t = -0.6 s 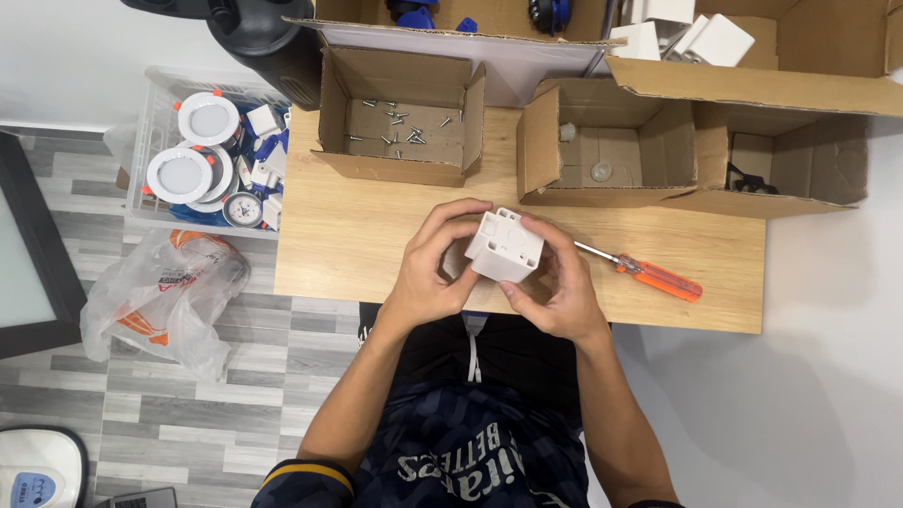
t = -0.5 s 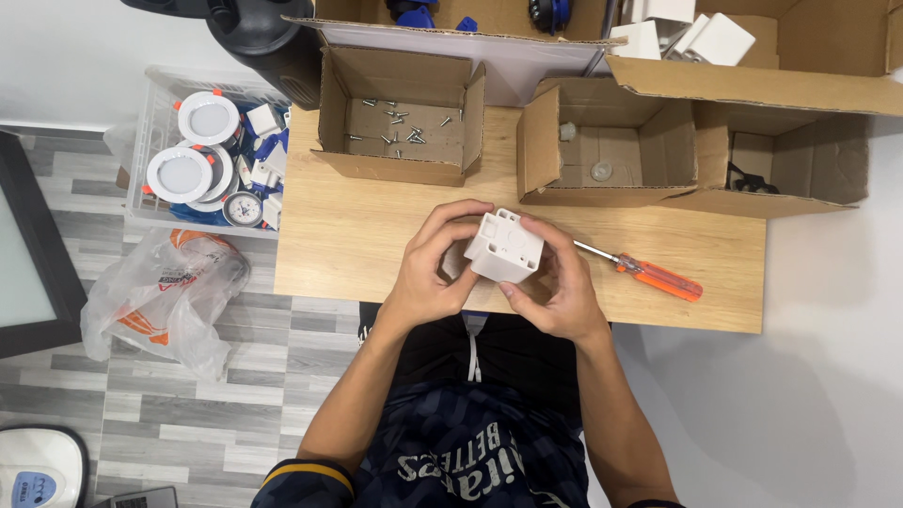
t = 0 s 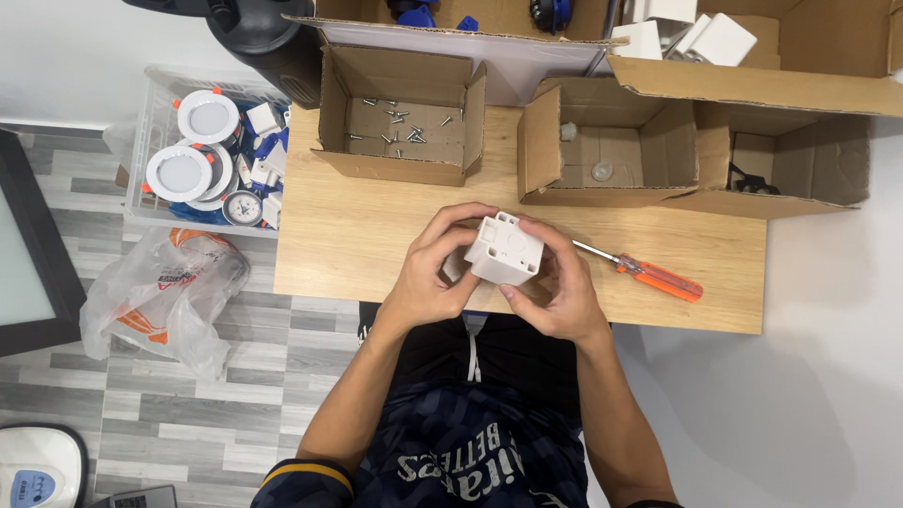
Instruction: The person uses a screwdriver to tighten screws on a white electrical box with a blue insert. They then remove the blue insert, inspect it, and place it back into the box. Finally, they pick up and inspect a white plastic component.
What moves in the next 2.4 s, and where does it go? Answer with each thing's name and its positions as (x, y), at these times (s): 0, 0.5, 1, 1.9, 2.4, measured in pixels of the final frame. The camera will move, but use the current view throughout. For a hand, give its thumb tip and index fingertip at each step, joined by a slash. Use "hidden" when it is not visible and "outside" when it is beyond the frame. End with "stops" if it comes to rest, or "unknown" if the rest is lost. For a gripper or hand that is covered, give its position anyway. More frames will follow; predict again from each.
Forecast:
left hand: (485, 261)/(496, 242) (484, 265)/(498, 248) (487, 258)/(498, 244) (492, 258)/(496, 236) (499, 261)/(489, 221)

